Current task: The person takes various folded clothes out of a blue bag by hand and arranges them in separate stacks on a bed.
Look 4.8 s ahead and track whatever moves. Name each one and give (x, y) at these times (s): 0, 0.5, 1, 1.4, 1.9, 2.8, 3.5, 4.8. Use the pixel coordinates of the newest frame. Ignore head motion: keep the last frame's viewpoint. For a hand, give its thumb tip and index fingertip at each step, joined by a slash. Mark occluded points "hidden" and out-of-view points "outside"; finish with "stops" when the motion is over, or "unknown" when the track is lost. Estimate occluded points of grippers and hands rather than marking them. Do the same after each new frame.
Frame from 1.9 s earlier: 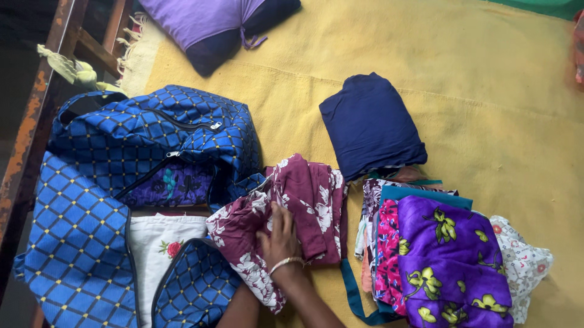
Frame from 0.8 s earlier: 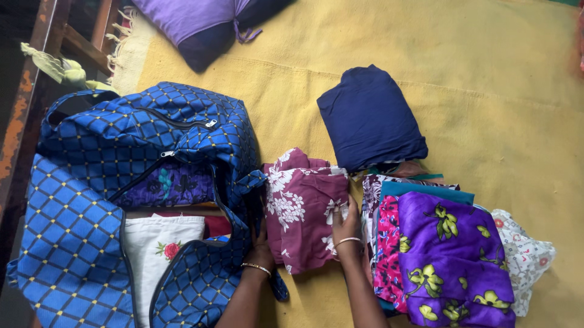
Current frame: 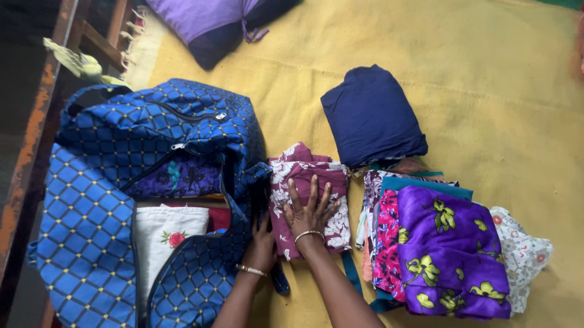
left hand: (275, 250)/(284, 226) (292, 232)/(284, 185) (278, 231)/(285, 181) (274, 233)/(285, 181) (294, 242)/(282, 184) (284, 238)/(286, 184) (287, 238)/(284, 184) (312, 199)/(313, 174)
right hand: (285, 206)/(290, 181) (288, 205)/(290, 182) (293, 206)/(292, 179) (310, 224)/(301, 174) (308, 224)/(301, 173) (309, 225)/(302, 174) (309, 224)/(301, 174) (317, 200)/(313, 174)

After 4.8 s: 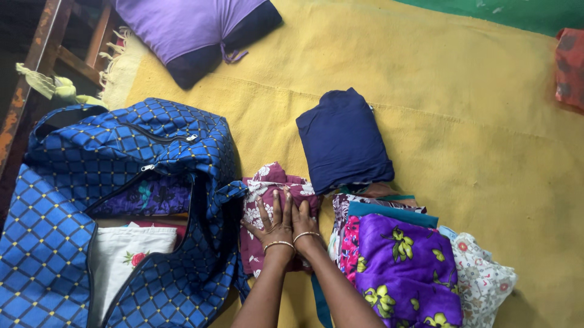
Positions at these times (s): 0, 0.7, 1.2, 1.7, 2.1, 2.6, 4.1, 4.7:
navy blue garment: (344, 141) (344, 141) (344, 141) (344, 141) (344, 141) (344, 141) (277, 208) (274, 215)
left hand: (288, 219)/(289, 195) (291, 216)/(290, 193) (290, 216)/(288, 193) (290, 215)/(289, 191) (289, 216)/(289, 192) (297, 231)/(287, 194) (272, 242)/(267, 217) (265, 245)/(254, 219)
right hand: (291, 220)/(288, 194) (293, 220)/(288, 194) (292, 222)/(288, 194) (293, 215)/(288, 193) (292, 216)/(287, 190) (317, 200)/(302, 166) (278, 243)/(258, 222) (267, 253)/(256, 232)

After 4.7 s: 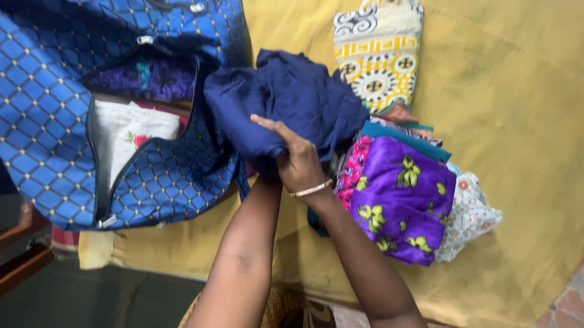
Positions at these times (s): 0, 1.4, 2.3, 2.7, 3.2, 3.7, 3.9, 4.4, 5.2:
navy blue garment: (281, 109) (297, 115) (310, 109) (309, 124) (260, 144) (277, 141) (287, 141) (287, 132) (288, 135)
left hand: (264, 144)/(256, 115) (278, 130)/(271, 121) (249, 128)/(276, 119) (226, 118)/(262, 111) (226, 111)/(265, 104) (246, 94)/(281, 107) (257, 97)/(276, 115) (290, 129)/(268, 90) (291, 164)/(293, 124)
right hand: (267, 142)/(258, 118) (292, 136)/(282, 115) (400, 150)/(387, 125) (368, 131)/(370, 123) (276, 203)/(252, 173) (315, 148)/(322, 134) (311, 155)/(325, 147) (300, 157)/(322, 127) (286, 163)/(291, 122)

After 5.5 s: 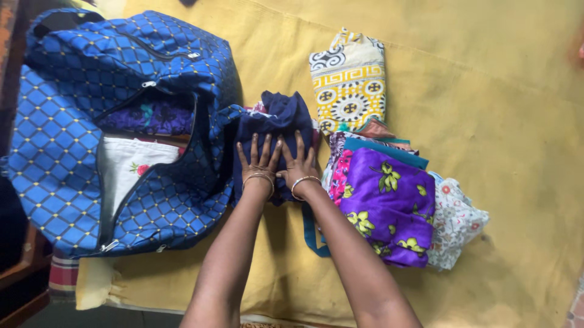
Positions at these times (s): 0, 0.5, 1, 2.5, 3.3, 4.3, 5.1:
left hand: (281, 175)/(281, 139) (283, 175)/(281, 141) (283, 176)/(282, 139) (263, 200)/(262, 182) (258, 173)/(259, 159) (263, 170)/(259, 155) (268, 170)/(263, 154)
right hand: (277, 176)/(280, 137) (280, 176)/(280, 138) (279, 177)/(279, 139) (278, 174)/(279, 135) (280, 159)/(295, 137) (330, 91)/(341, 75) (353, 104)/(363, 97)

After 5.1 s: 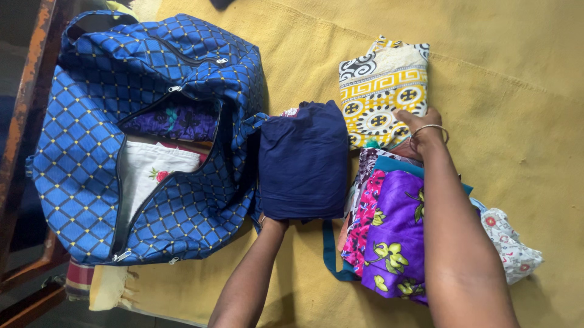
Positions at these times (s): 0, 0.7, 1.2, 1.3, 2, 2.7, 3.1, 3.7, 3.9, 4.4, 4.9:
navy blue garment: (304, 162) (306, 198) (307, 221) hidden hidden hidden hidden hidden hidden (354, 204) (354, 204)
yellow and white patterned cloth: (383, 94) (308, 148) (304, 169) (305, 166) (308, 165) (297, 176) stops
purple cloth with yellow flowers: (406, 235) (406, 235) (406, 235) (406, 235) (406, 235) (406, 235) (406, 235) (415, 243) (412, 242) (409, 239) (414, 242)
stack of pink and teal folded clothes: (363, 214) (363, 214) (363, 214) (363, 214) (363, 214) (363, 214) (363, 214) (392, 230) (395, 228) (401, 223) (413, 222)
left hand: (299, 180)/(294, 162) (296, 189)/(289, 170) (301, 215)/(292, 193) (284, 248)/(286, 222) (323, 215)/(336, 157) (317, 186)/(326, 159) (315, 217)/(327, 159) (397, 253)/(349, 200) (401, 248)/(349, 194) (394, 242)/(358, 192) (402, 247)/(368, 194)
right hand: (397, 114)/(408, 106) (348, 183)/(346, 154) (321, 186)/(333, 176) (321, 183)/(332, 174) (323, 181)/(337, 170) (320, 192)/(321, 158) (350, 197)/(352, 171) (464, 251)/(443, 242) (462, 243)/(439, 231) (449, 229)/(429, 218) (443, 220)/(425, 211)

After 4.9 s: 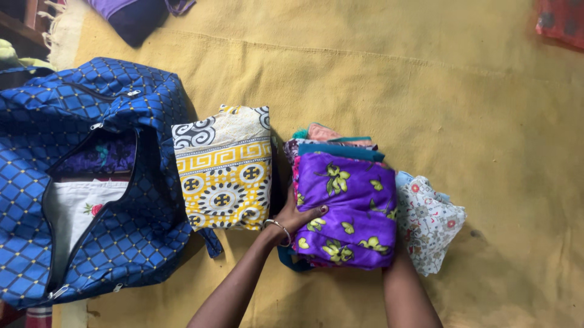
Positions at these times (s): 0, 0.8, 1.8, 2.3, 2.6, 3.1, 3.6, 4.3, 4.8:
purple cloth with yellow flowers: (346, 210) (337, 179) (341, 167) (337, 175) (350, 163) (338, 176) stops
stack of pink and teal folded clothes: (297, 173) (290, 153) (293, 186) stops
small white floral cloth pile: (428, 220) (428, 220) (428, 220) (428, 220) (428, 220) (428, 220) (428, 220) (428, 220) (419, 229)
left hand: (325, 210)/(299, 176) (320, 177)/(288, 154) (276, 232)/(276, 214) (278, 233)/(276, 216) (278, 233)/(276, 215) (289, 245)/(285, 231) (368, 198)/(359, 161) (361, 190)/(355, 163) (390, 211)/(403, 186)
right hand: (371, 187)/(359, 184) (368, 168)/(376, 145) (328, 187)/(330, 166) (303, 215)/(311, 179) (330, 198)/(343, 160) (313, 222)/(314, 183) (308, 204)/(309, 176) (345, 229)/(343, 224) (436, 234)/(472, 223)

